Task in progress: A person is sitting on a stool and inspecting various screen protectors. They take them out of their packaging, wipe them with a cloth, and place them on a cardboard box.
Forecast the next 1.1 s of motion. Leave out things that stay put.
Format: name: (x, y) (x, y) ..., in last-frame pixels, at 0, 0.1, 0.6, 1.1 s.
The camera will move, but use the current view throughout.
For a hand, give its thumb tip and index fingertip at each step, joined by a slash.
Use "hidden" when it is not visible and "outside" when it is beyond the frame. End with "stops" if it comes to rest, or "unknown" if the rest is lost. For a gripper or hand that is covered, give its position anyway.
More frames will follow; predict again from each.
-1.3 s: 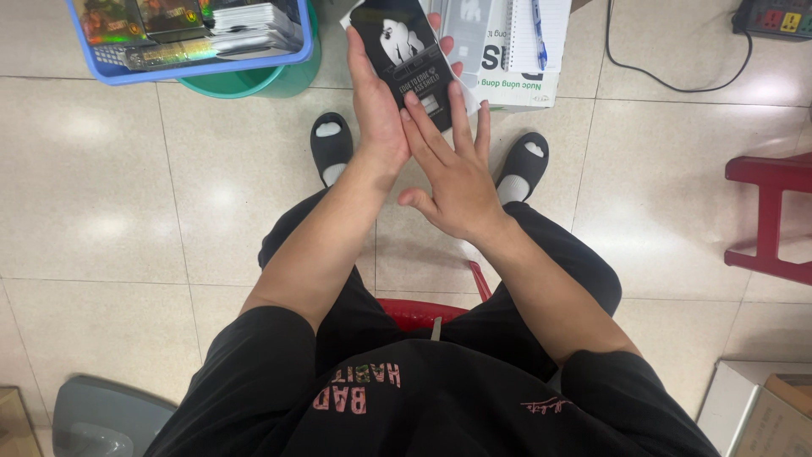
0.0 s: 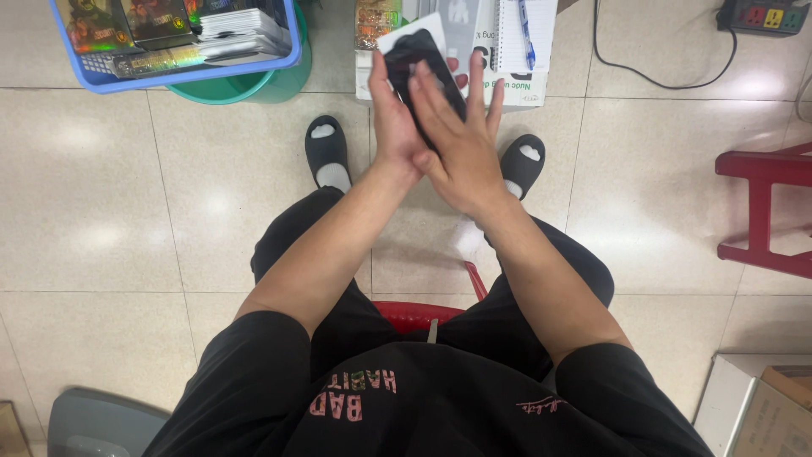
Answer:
black printed screen protector: (428, 84) (434, 87) (464, 112) (600, 58)
white paper sleeve: (424, 66) (430, 69) (446, 95) (462, 121)
left hand: (379, 60)/(440, 62) (389, 59)/(456, 57) (446, 70)/(451, 63) (483, 103)/(492, 103)
right hand: (416, 162)/(414, 86) (420, 169)/(407, 96) (467, 112)/(475, 44) (654, 38)/(664, 47)

